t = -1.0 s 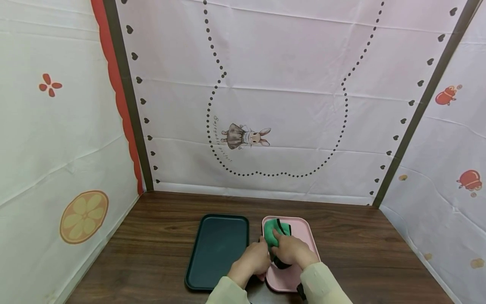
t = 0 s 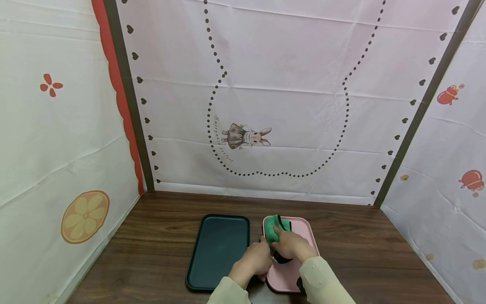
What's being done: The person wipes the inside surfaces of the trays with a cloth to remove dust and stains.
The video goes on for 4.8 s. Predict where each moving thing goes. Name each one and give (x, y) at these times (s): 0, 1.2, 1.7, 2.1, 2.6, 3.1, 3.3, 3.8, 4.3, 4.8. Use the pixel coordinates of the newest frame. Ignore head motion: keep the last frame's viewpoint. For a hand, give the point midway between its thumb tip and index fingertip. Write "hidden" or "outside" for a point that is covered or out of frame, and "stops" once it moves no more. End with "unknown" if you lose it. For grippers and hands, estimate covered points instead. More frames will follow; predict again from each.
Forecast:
green cloth with black trim: (278, 231) (283, 231) (287, 231) (289, 231) (294, 231) (296, 231) (296, 231) (297, 232) (298, 236) (299, 239)
right hand: (263, 234) (268, 233) (272, 233) (275, 232) (279, 232) (281, 232) (281, 232) (282, 233) (283, 237) (284, 241)

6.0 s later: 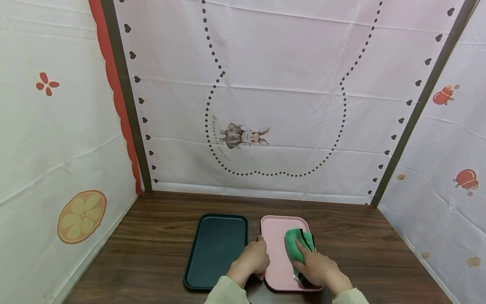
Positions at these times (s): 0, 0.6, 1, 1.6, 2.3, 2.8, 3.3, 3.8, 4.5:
green cloth with black trim: (299, 247) (300, 250) (299, 249) (299, 249) (293, 249) (287, 248) (283, 248) stops
right hand: (283, 250) (283, 254) (283, 253) (282, 253) (276, 252) (271, 252) (266, 252) stops

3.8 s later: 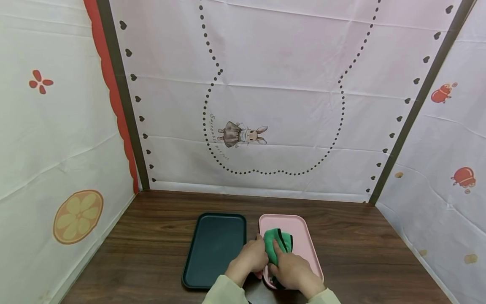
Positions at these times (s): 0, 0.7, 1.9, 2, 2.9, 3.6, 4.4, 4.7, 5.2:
green cloth with black trim: (278, 247) (278, 246) (276, 237) (276, 237) (275, 230) (274, 228) (280, 228) (282, 228) (287, 228)
right hand: (262, 252) (261, 250) (260, 240) (260, 239) (260, 233) (260, 231) (266, 230) (268, 230) (272, 229)

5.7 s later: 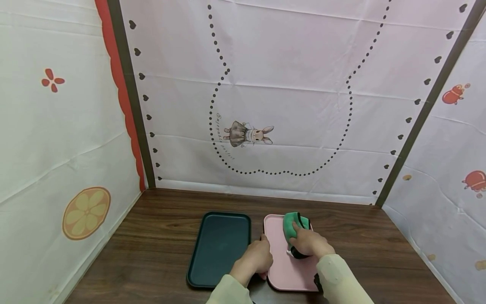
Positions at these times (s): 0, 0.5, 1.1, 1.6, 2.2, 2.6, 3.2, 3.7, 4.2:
green cloth with black trim: (297, 229) (298, 230) (299, 232) (300, 236) (301, 240) (302, 243) (302, 247) stops
right hand: (282, 230) (283, 231) (283, 234) (284, 237) (285, 242) (285, 245) (286, 250) stops

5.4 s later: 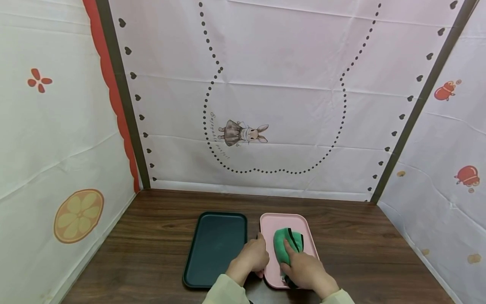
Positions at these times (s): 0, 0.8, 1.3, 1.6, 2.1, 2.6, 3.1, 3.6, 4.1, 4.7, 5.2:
green cloth with black trim: (288, 247) (282, 246) (279, 245) (278, 245) (277, 241) (277, 238) (276, 235) (276, 232) (275, 230) stops
right hand: (271, 251) (265, 251) (263, 250) (263, 248) (262, 244) (262, 242) (262, 239) (261, 236) (261, 233) stops

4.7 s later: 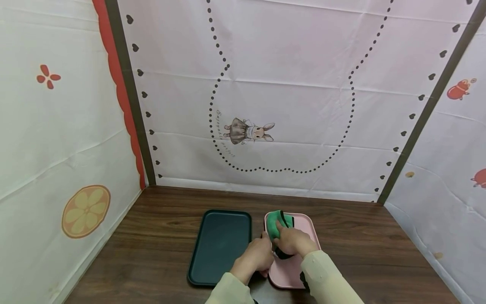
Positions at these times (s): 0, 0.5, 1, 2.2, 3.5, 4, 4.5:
green cloth with black trim: (280, 227) (281, 227) (282, 227) (294, 227) (301, 230) (302, 232) (303, 235)
right hand: (265, 230) (266, 229) (267, 229) (279, 228) (285, 231) (286, 233) (287, 237)

